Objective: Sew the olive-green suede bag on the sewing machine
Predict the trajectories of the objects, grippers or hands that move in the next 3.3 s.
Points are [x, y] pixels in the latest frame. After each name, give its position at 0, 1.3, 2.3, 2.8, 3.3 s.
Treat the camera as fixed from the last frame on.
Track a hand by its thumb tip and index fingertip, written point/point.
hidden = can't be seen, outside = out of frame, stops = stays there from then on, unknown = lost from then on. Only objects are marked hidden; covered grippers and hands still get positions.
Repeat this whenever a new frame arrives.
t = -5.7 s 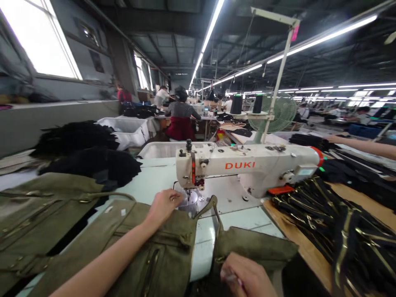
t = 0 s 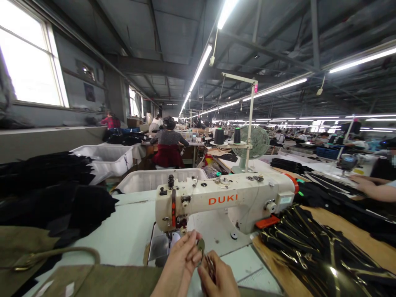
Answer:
small metal thread snips: [208, 264] [201, 220] [196, 227] [209, 228] [210, 210]
left hand: [197, 234]/[198, 237] [181, 235]/[178, 238] [166, 233]/[166, 234] unknown
right hand: [199, 262]/[203, 271] [190, 211]/[189, 220] [187, 217]/[189, 226] [195, 218]/[199, 228] [195, 214]/[190, 219]

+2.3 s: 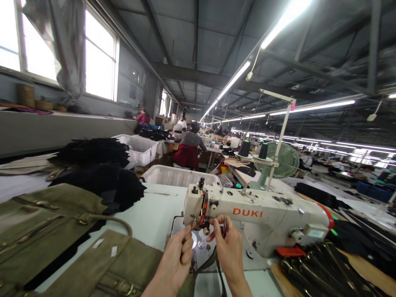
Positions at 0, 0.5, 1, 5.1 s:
small metal thread snips: [223, 230] [236, 235] [243, 218] [208, 218]
right hand: [215, 218]/[215, 227] [223, 221]/[225, 232] [230, 217]/[221, 221] [215, 223]/[209, 221]

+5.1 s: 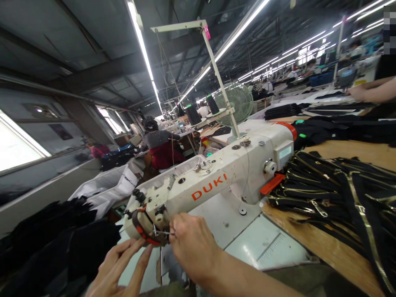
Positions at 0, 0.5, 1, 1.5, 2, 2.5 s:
right hand: [176, 231]/[169, 232] [175, 234]/[170, 236] [175, 232]/[170, 235] [175, 233]/[170, 235] [175, 233]/[171, 235] [167, 235]/[162, 241]

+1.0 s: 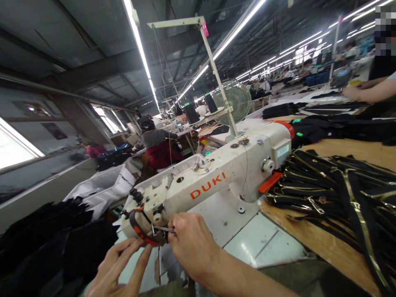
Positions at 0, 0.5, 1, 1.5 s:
right hand: [174, 232]/[169, 234] [174, 232]/[169, 234] [174, 232]/[169, 235] [166, 234]/[160, 241]

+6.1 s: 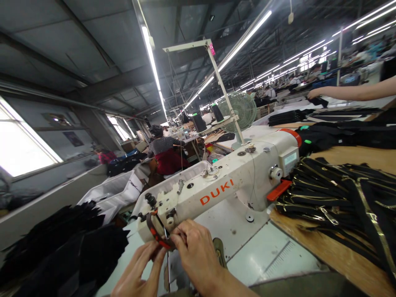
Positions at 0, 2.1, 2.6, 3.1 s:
left hand: [162, 253]/[162, 243] [155, 262]/[162, 261] [161, 278]/[165, 259] outside

